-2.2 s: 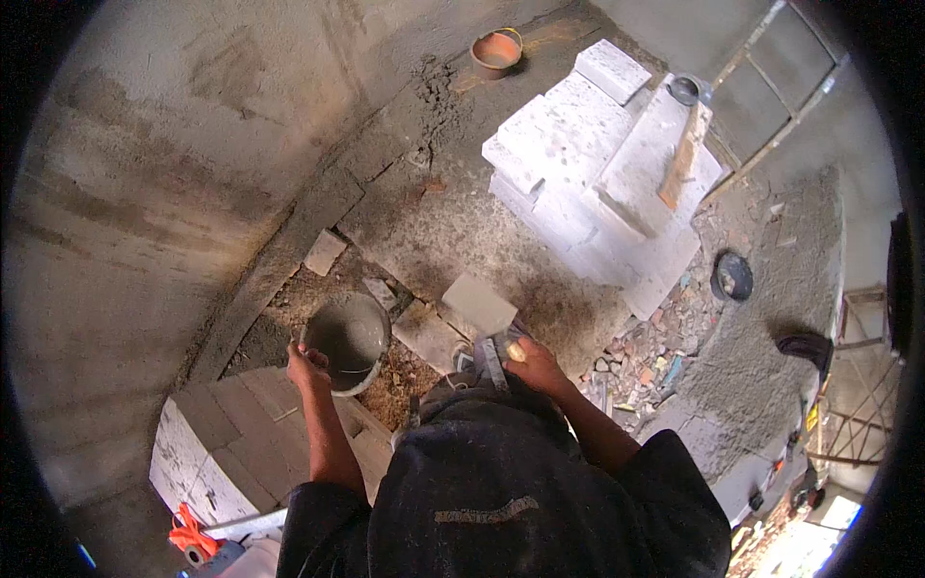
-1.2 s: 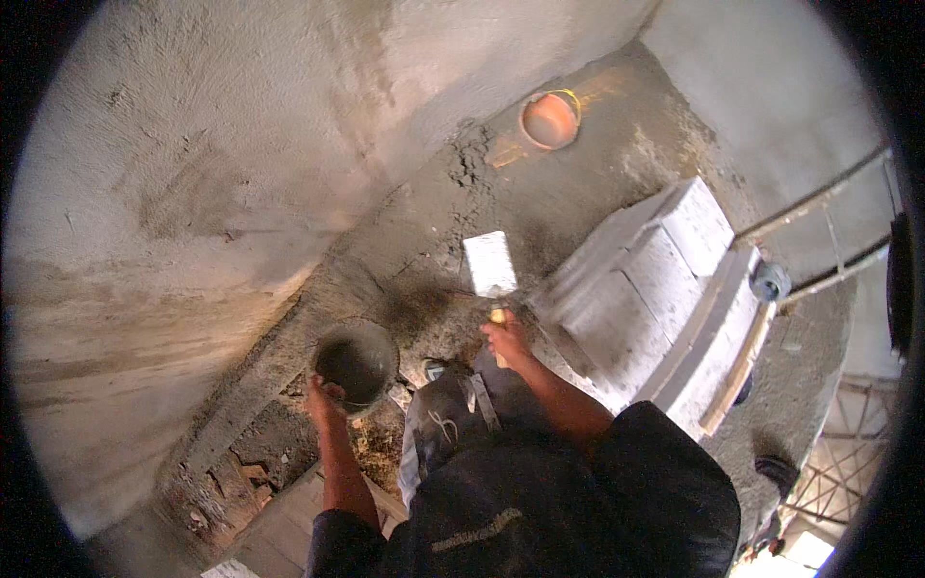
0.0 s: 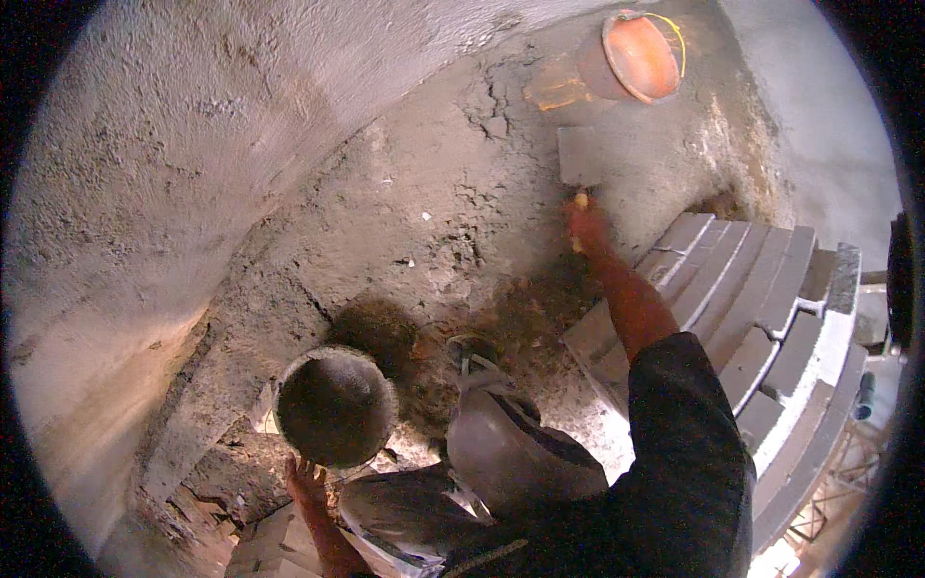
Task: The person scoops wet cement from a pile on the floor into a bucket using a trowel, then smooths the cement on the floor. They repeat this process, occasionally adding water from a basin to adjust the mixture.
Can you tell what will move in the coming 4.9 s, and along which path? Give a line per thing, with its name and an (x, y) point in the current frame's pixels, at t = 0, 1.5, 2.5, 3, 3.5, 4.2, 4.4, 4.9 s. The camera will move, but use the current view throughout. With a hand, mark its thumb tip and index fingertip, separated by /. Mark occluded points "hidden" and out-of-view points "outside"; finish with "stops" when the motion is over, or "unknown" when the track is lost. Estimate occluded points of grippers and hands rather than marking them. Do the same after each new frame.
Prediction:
cement-coated gray bucket: (335, 406) (335, 324) (326, 324) (326, 324) (329, 332) (336, 345) (341, 337) (324, 360)
wooden-handled square trowel: (580, 166) (561, 160) (629, 194) stops
orange bucket with yellow handle: (633, 59) (633, 59) (653, 57) (624, 111) (605, 177) (539, 167) (477, 169) (392, 217)
left hand: (290, 459)/(293, 450) (299, 372)/(297, 375) (278, 377)/(278, 375) (278, 378)/(280, 375) (290, 378)/(288, 385) (306, 381)/(310, 392) (313, 368)/(313, 385) (312, 368)/(317, 369)
right hand: (578, 204)/(584, 203) (543, 197)/(547, 196) (647, 83)/(640, 85) (617, 154)/(610, 155) (602, 223)/(591, 215) (557, 234)/(557, 226) (520, 239)/(522, 229) (455, 257)/(472, 228)

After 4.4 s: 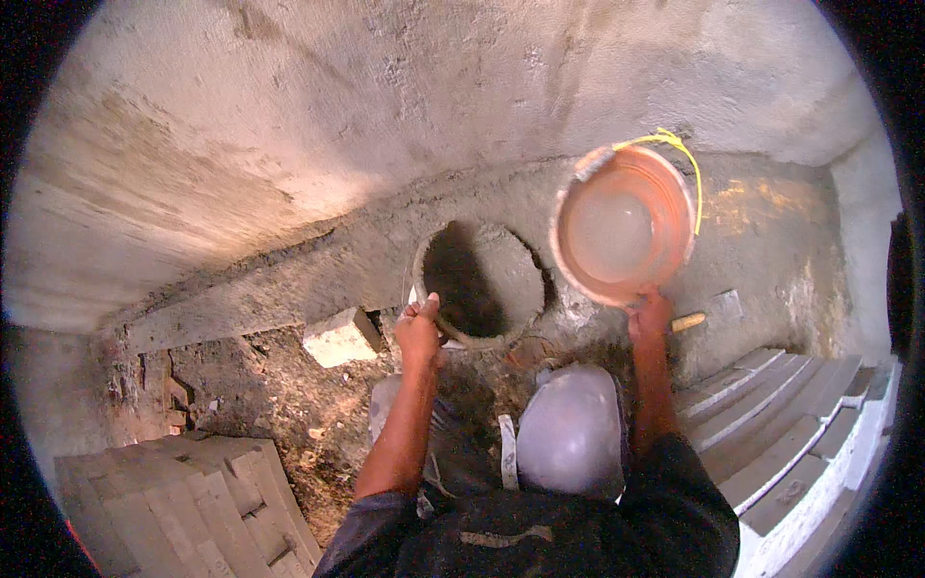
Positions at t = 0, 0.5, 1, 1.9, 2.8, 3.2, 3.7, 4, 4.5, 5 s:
cement-coated gray bucket: (478, 283) (444, 299) (457, 290) (461, 293) (461, 307) (445, 314) (405, 332) (399, 331) (405, 326) (409, 327)
wooden-handled square trowel: (715, 309) (715, 309) (715, 309) (715, 309) (715, 309) (715, 309) (715, 309) (695, 313) (686, 251) (696, 243)
orange bucket with yellow handle: (622, 225) (536, 235) (543, 235) (543, 238) (684, 234) (731, 251) (763, 262) stops
left hand: (433, 298)/(422, 313) (430, 299)/(426, 309) (426, 296)/(423, 311) (424, 296)/(417, 308) (397, 331)/(395, 340) (388, 344)/(389, 348) (343, 374)/(350, 365) (344, 369)/(350, 362) (353, 359)/(351, 353) (346, 357)/(350, 359)
right hand: (633, 293)/(636, 287) (588, 277)/(603, 266) (583, 282)/(596, 261) (575, 285)/(587, 258) (656, 284)/(670, 281) (728, 279)/(725, 279) (759, 287)/(748, 279) (687, 308)/(692, 321) (667, 285)/(662, 290) (677, 271)/(682, 280)

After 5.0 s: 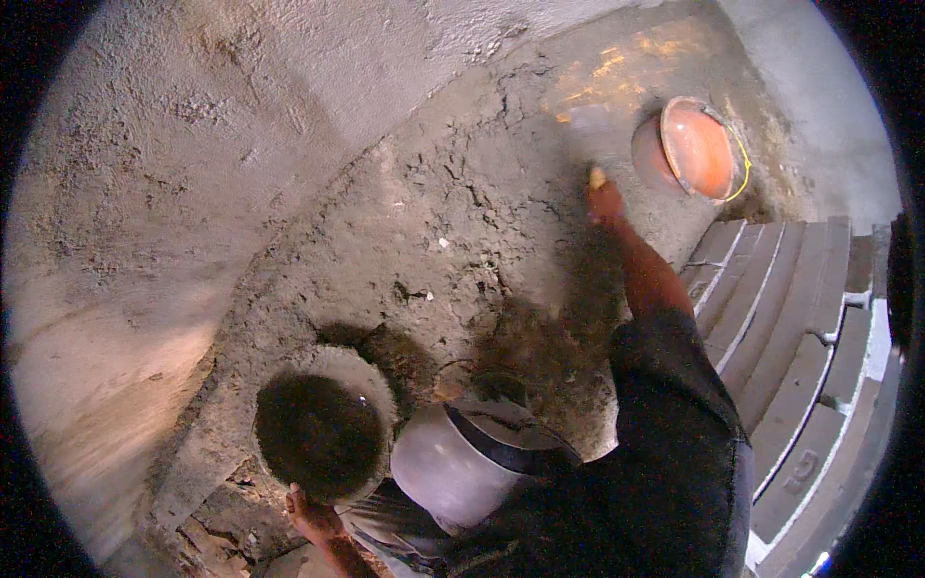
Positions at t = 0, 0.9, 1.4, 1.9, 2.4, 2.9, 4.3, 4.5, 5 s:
wooden-handled square trowel: (593, 140) (328, 340) (585, 218) (521, 279) (352, 385) (552, 167) (493, 228) (471, 259) (336, 390)
left hand: (292, 492)/(298, 487) (285, 469)/(294, 465) (283, 478)/(294, 463) (279, 478)/(289, 468) (283, 471)/(295, 466) (290, 486)/(304, 480) (292, 488)/(298, 482) (291, 481)/(300, 477) (282, 472)/(295, 468)
right hand: (583, 185)/(594, 190) (414, 364)/(409, 338) (574, 254)/(587, 247) (534, 316)/(536, 309) (445, 371)/(448, 344) (549, 205)/(558, 205) (519, 261)/(525, 250) (508, 287)/(509, 273) (433, 378)/(421, 345)

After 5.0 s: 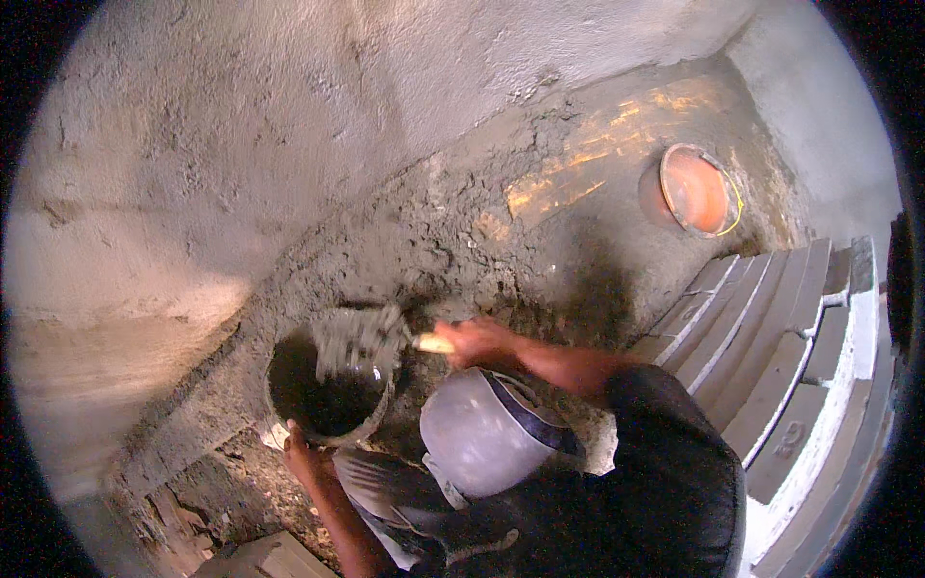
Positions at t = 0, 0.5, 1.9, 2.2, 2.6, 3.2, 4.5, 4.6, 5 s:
cement-coated gray bucket: (332, 380) (329, 390) (333, 392) (331, 391) (330, 384) (329, 401) (330, 393) stops
wooden-handled square trowel: (373, 337) (543, 162) (475, 243) (426, 248) (395, 252) (559, 152) (548, 248) (542, 251) (496, 194)
left hand: (290, 425)/(302, 426) (294, 442)/(303, 442) (298, 439)/(303, 452) (295, 435)/(303, 449) (294, 432)/(304, 439) (288, 453)/(298, 449) (291, 445)/(303, 442) (292, 446)/(304, 443) (290, 438)/(302, 436)
right hand: (453, 355)/(446, 327) (526, 211)/(532, 210) (483, 294)/(489, 289) (437, 301)/(441, 297) (448, 310)/(454, 296) (553, 195)/(557, 198) (567, 292)/(573, 294) (566, 296)/(573, 298) (500, 230)/(503, 234)

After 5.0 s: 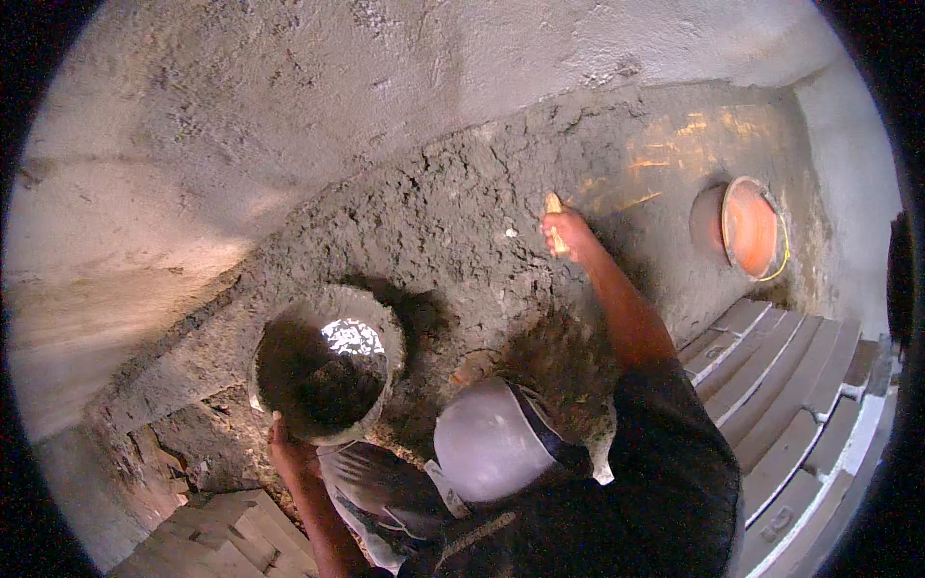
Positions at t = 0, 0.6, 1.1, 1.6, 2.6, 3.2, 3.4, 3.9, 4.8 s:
cement-coated gray bucket: (328, 364) (332, 358) (330, 368) (330, 361) (333, 365) (321, 374) (319, 375) stops
wooden-handled square trowel: (546, 181) (418, 242) (540, 226) (527, 195) (654, 161) (676, 160) (639, 139) (651, 125) (582, 166)
left hand: (279, 415)/(292, 414) (280, 407)/(292, 411) (278, 419)/(289, 420) (279, 410)/(289, 414) (283, 419)/(293, 409) (277, 434)/(284, 420) (269, 426)/(281, 415) (273, 441)/(269, 427) (267, 435)/(280, 422)
right hand: (543, 221)/(546, 225) (476, 313)/(481, 293) (556, 281)/(560, 281) (530, 250)/(534, 246) (643, 208)/(642, 213) (650, 199)/(651, 199) (618, 181)/(617, 181) (624, 174)/(629, 176) (590, 233)/(601, 220)

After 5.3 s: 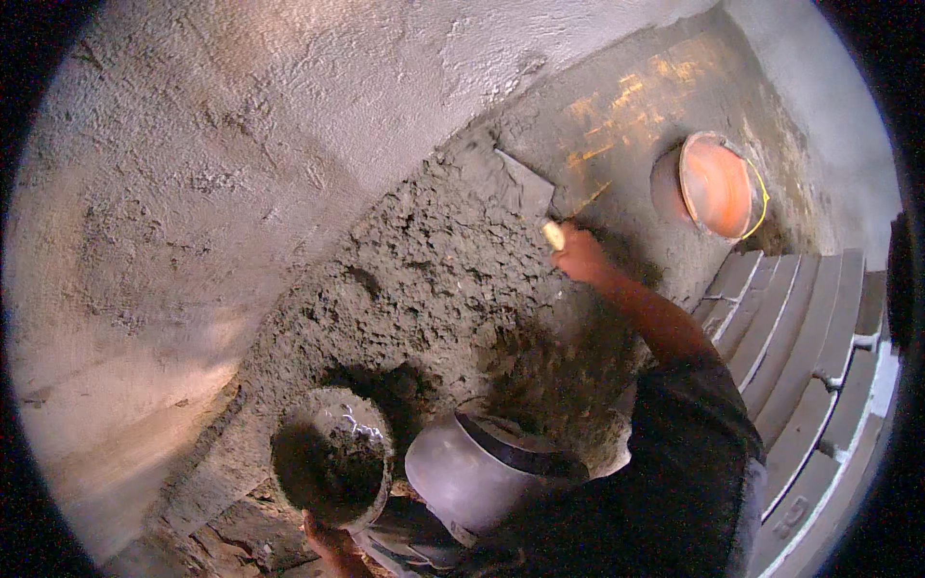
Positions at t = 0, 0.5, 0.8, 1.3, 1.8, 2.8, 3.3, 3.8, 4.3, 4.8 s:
cement-coated gray bucket: (332, 458) (338, 455) (337, 446) (345, 462) (346, 478) stops
wooden-handled square trowel: (529, 194) (489, 238) (481, 260) (348, 417) (377, 460) (369, 490) (342, 437) (332, 457) (362, 440) (368, 469)
left hand: (303, 513)/(312, 497) (319, 510)/(319, 500) (306, 496)/(317, 496) (331, 500)/(342, 508) (341, 500)/(357, 502) (337, 504)/(346, 495) (337, 505)/(348, 502) (341, 501)/(354, 499) (338, 504)/(349, 499) (340, 504)/(366, 514)
right hand: (557, 245)/(565, 227) (499, 291)/(503, 280) (499, 308)/(499, 298) (406, 406)/(389, 391) (404, 459)/(401, 447) (380, 496)/(385, 495) (386, 438)/(379, 425) (360, 449)/(358, 443) (396, 440)/(393, 430) (402, 476)/(416, 454)

